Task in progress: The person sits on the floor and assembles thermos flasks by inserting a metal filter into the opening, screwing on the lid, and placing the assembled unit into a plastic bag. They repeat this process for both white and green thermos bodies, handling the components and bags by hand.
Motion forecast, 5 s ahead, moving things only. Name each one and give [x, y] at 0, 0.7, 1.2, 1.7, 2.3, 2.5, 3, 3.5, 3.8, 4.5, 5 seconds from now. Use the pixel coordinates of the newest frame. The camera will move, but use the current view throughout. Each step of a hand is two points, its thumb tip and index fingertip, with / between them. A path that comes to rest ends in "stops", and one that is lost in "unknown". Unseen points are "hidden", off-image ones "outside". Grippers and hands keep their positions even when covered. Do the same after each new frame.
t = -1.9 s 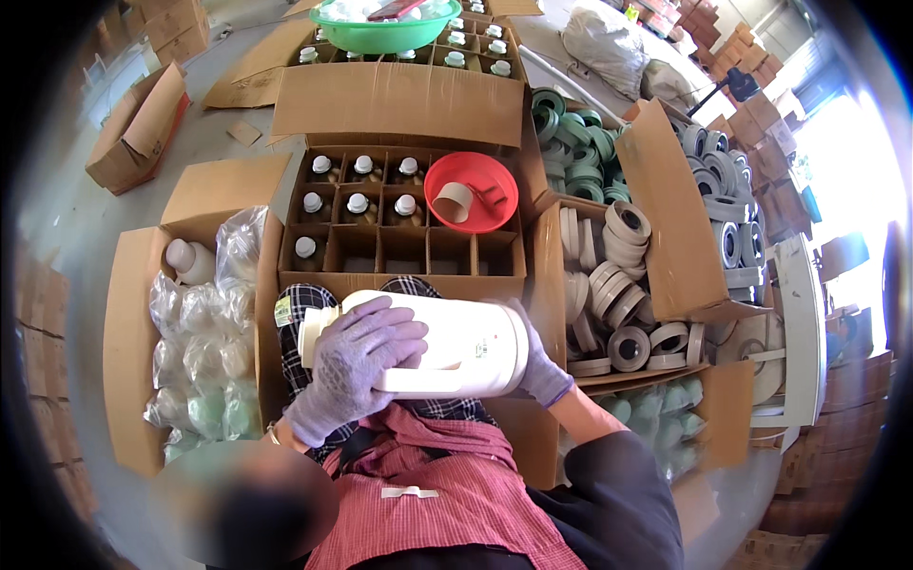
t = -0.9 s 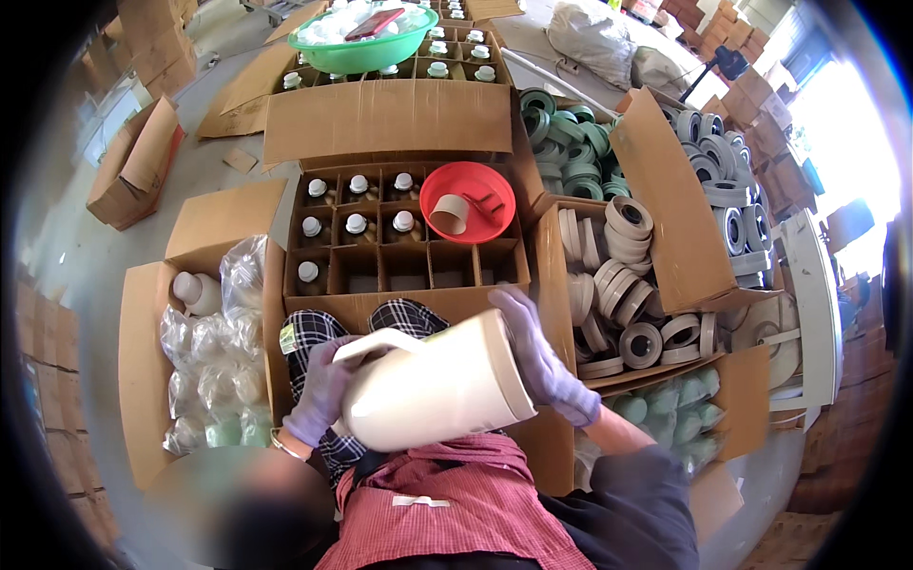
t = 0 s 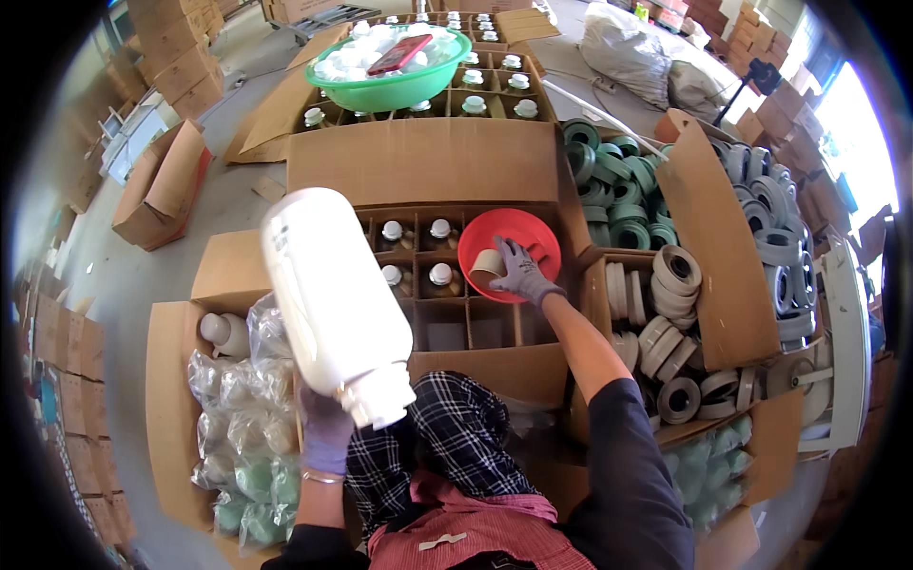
white thermos flask with handle: [335, 302] [370, 276] [362, 275] [330, 330] [359, 435] [366, 440] [360, 440] [384, 459] [423, 480] [419, 470] [419, 470]
beige cup lid: [488, 266] [458, 352] [449, 376] hidden hidden hidden hidden [270, 387] [385, 416] [394, 411] [394, 411]
red T-handle tool: [535, 255] [535, 255] [535, 255] [535, 255] [454, 319] [440, 442] [449, 393] [524, 275] [507, 259] stops
red plastic bowl: [509, 255] [509, 255] [509, 255] [509, 255] [509, 255] [509, 255] [509, 255] [492, 265] stops
clear plastic bag: hidden hidden hidden hidden hidden hidden hidden hidden [531, 429] [524, 333] [444, 314]
left hand: [325, 372]/[337, 355] [402, 356]/[391, 339] [386, 363]/[375, 346] [264, 384]/[252, 358] [295, 420]/[313, 424] [310, 409]/[328, 417] [284, 444]/[291, 438] [356, 455]/[360, 444] [394, 490]/[409, 466] [416, 316]/[418, 297] [433, 295]/[446, 298]
right hand: [493, 282]/[500, 237] [455, 379]/[463, 338] [478, 402]/[474, 358] [492, 289]/[497, 276] [455, 334]/[445, 327] [441, 432]/[408, 434] [437, 402]/[440, 416] [515, 274]/[512, 273] [514, 331]/[515, 329] [531, 268]/[528, 273] [443, 291]/[450, 254]

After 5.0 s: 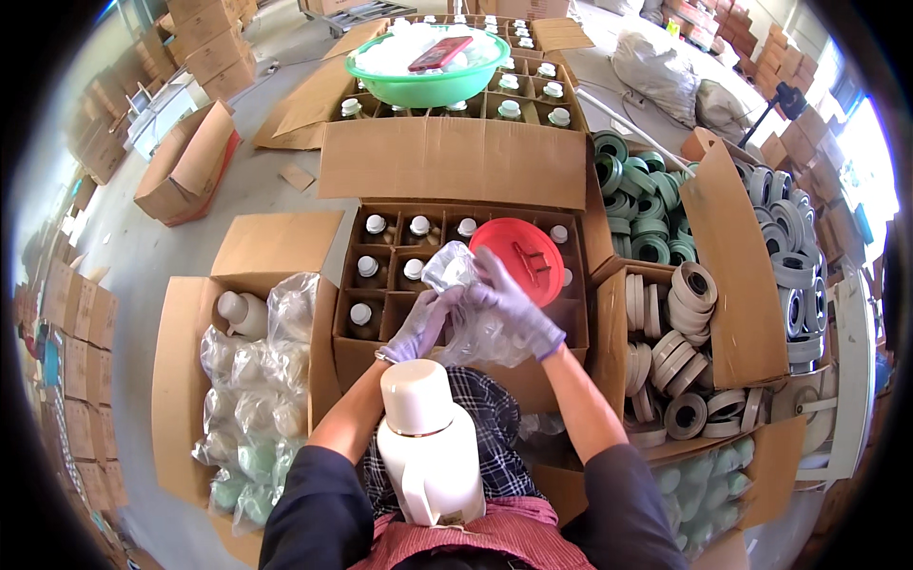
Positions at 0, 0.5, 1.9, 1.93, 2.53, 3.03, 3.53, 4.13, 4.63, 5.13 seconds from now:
white thermos flask with handle: [431, 459] [443, 473] [256, 317] [261, 317] [254, 311] stops
clear plastic bag: [471, 306] [432, 408] [250, 311] stops
white thermos flask with handle: [248, 315] [248, 315] [248, 315] [248, 315] [253, 326] [194, 266] [368, 304] [429, 452] stops
beige cup lid: [233, 306] [233, 306] [233, 306] [233, 306] [249, 319] [228, 263] [488, 358] [540, 269] stops
left hand: [458, 289]/[470, 294] [425, 486]/[423, 456] [279, 333]/[272, 332] [286, 332]/[280, 331] [240, 336]/[242, 337] [216, 309]/[208, 308] [385, 383]/[373, 366] [337, 444]/[346, 420] [299, 351]/[317, 336] [325, 272]/[344, 244]
right hand: [468, 286]/[478, 251] [505, 398]/[514, 375] [315, 338]/[302, 313] [316, 337]/[301, 312] [315, 332]/[299, 314] [293, 322]/[292, 279] [479, 375]/[470, 379] [414, 310]/[408, 285] [360, 323]/[344, 303] [475, 398]/[474, 344]

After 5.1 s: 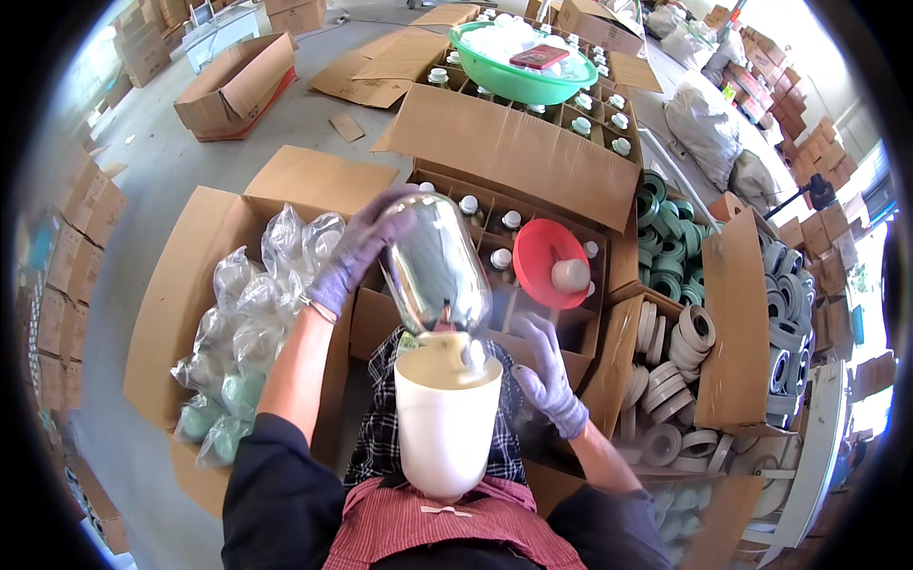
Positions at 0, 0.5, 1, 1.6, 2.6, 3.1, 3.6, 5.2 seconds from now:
white thermos flask with handle: [447, 420] [384, 459] [403, 418] [418, 375] [474, 431] [479, 449] [476, 439] [503, 424]
silver glass liner: [435, 271] hidden hidden hidden [483, 399] [485, 410] hidden hidden
beige base ring: hidden hidden hidden hidden [662, 388] [602, 328] [477, 376] [581, 432]
left hand: [411, 214]/[421, 196] [350, 456]/[332, 421] [392, 440]/[382, 404] [367, 329]/[368, 305] [490, 356]/[488, 340] [576, 399]/[614, 333] [451, 425]/[473, 373] [473, 413]/[486, 398]
right hand: [509, 370]/[517, 321] [472, 486]/[453, 432] [438, 465]/[457, 379] [476, 449]/[524, 389] [656, 382]/[665, 388] [631, 361]/[615, 334] [520, 352]/[501, 337] [563, 410]/[558, 380]

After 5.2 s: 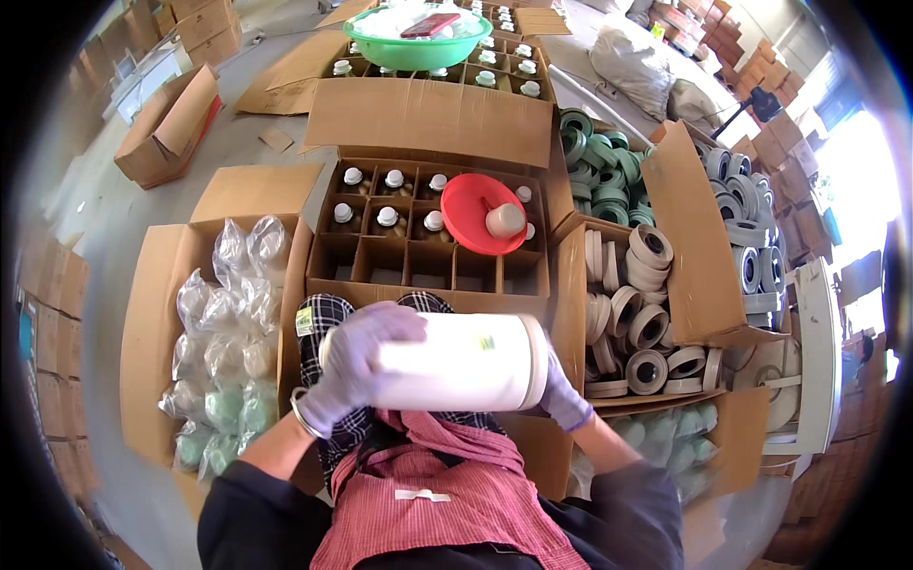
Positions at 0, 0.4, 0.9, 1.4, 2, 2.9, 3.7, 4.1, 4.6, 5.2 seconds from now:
red T-handle tool: [486, 207] [486, 207] [486, 207] [486, 207] [486, 207] [486, 207] [486, 207] [480, 205] [502, 251] [413, 359]
red plastic bowl: [484, 214] [484, 214] [484, 214] [484, 214] [484, 214] [484, 214] [484, 214] [484, 214] [481, 249] [481, 250]
white thermos flask with handle: [439, 362] [455, 374] [455, 393] [454, 361] [443, 357] [367, 200] [385, 181] [285, 298] [324, 353] [345, 364]
beige cup lid: [505, 221] [505, 221] [505, 221] [505, 221] [505, 221] [486, 212] [448, 256] hidden hidden hidden
beige base ring: [534, 362] [535, 374] [532, 372] [534, 358] [525, 373] [336, 156] [343, 121] [281, 299] [336, 327] [395, 354]
left hand: [409, 357]/[419, 341] [411, 347]/[424, 341] [392, 349]/[411, 341] [417, 354]/[428, 344] [430, 361]/[431, 342] [336, 251]/[351, 243] [380, 258]/[377, 252] [253, 314]/[261, 308] [267, 353]/[279, 349] [300, 336]/[303, 325]
right hand: [513, 345]/[504, 318] [532, 331]/[509, 317] [544, 329]/[509, 305] [534, 305]/[489, 310] [516, 311]/[475, 312] [497, 233]/[482, 212] [432, 290]/[466, 248] [463, 217]/[472, 216] [497, 258]/[494, 250] [410, 360]/[402, 347]

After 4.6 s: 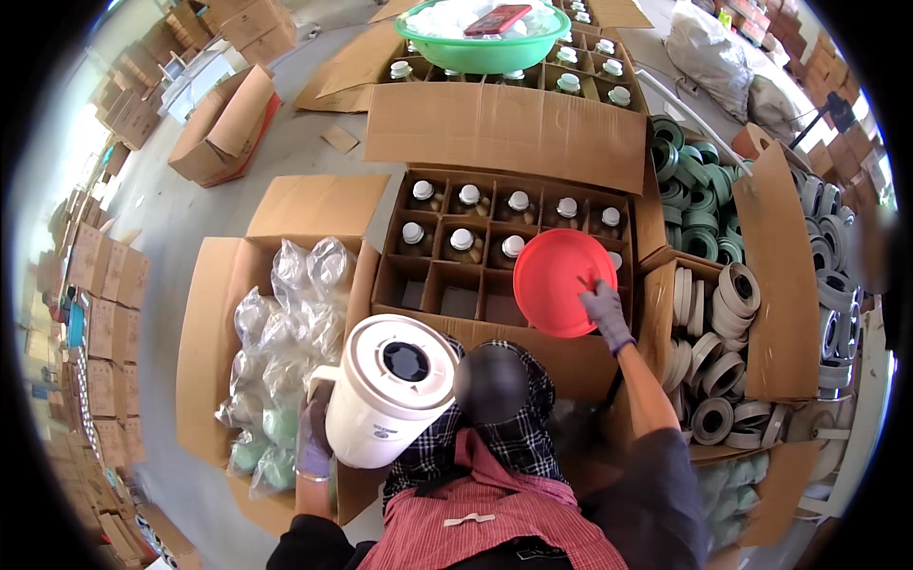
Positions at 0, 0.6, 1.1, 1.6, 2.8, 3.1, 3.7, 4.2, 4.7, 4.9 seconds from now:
red T-handle tool: [588, 286] [476, 456] [532, 397] [521, 439] [594, 288] stops
white thermos flask with handle: [388, 392] [407, 415] [406, 381] [413, 387] [488, 473] [484, 465] [476, 452] stops
beige base ring: [402, 362] [463, 402] [452, 354] [461, 377] hidden hidden hidden hidden hidden hidden
clear plastic bag: hidden hidden hidden hidden [675, 534] [672, 520] [743, 453] [593, 227] [516, 268] [468, 305]
left hand: [328, 387]/[340, 382] [363, 378]/[367, 365] [325, 357]/[329, 345] [332, 351]/[334, 337] [419, 428]/[427, 390] [405, 423]/[414, 386] [380, 315]/[392, 288] [556, 342]/[559, 245] [468, 270]/[463, 242] [415, 331]/[425, 306]
right hand: [581, 293]/[579, 281] [476, 437]/[469, 424] [508, 392]/[498, 386] [509, 425]/[498, 418] [642, 479]/[651, 472] [705, 496]/[711, 498] [756, 403]/[749, 393] [632, 90]/[607, 87] [548, 275]/[542, 260] [537, 315]/[535, 300]

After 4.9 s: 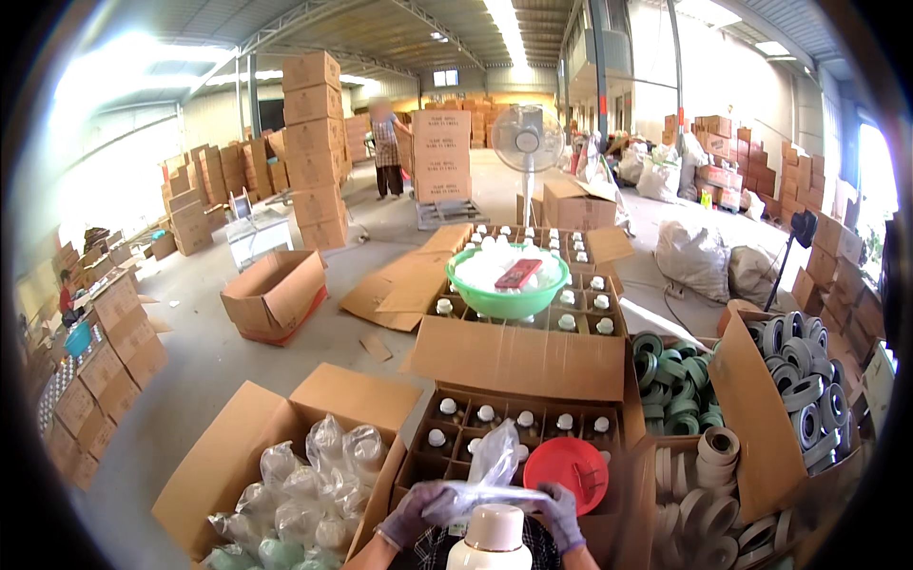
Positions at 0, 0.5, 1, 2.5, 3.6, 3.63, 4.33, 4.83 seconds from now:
white thermos flask with handle: [491, 553] [494, 555] [478, 560] [295, 463] [279, 435] stops
beige cup lid: [495, 527] hidden hidden [235, 483] hidden hidden hidden hidden
clear plastic bag: [488, 477] [487, 521] [467, 532] [287, 467] [279, 430] stops
cardboard box of bagged thermoses: [292, 492] [292, 492] [292, 492] [292, 492] [298, 527] [300, 526] [294, 513] [277, 506]
left hand: [442, 496]/[450, 483] outside outside [291, 510]/[300, 503] outside outside outside outside
right hand: [538, 499]/[537, 489] outside/[532, 569] outside/[527, 568] [414, 503]/[404, 493] [390, 530]/[390, 520] [389, 531]/[389, 520] [461, 554]/[449, 532] [598, 532]/[598, 522]

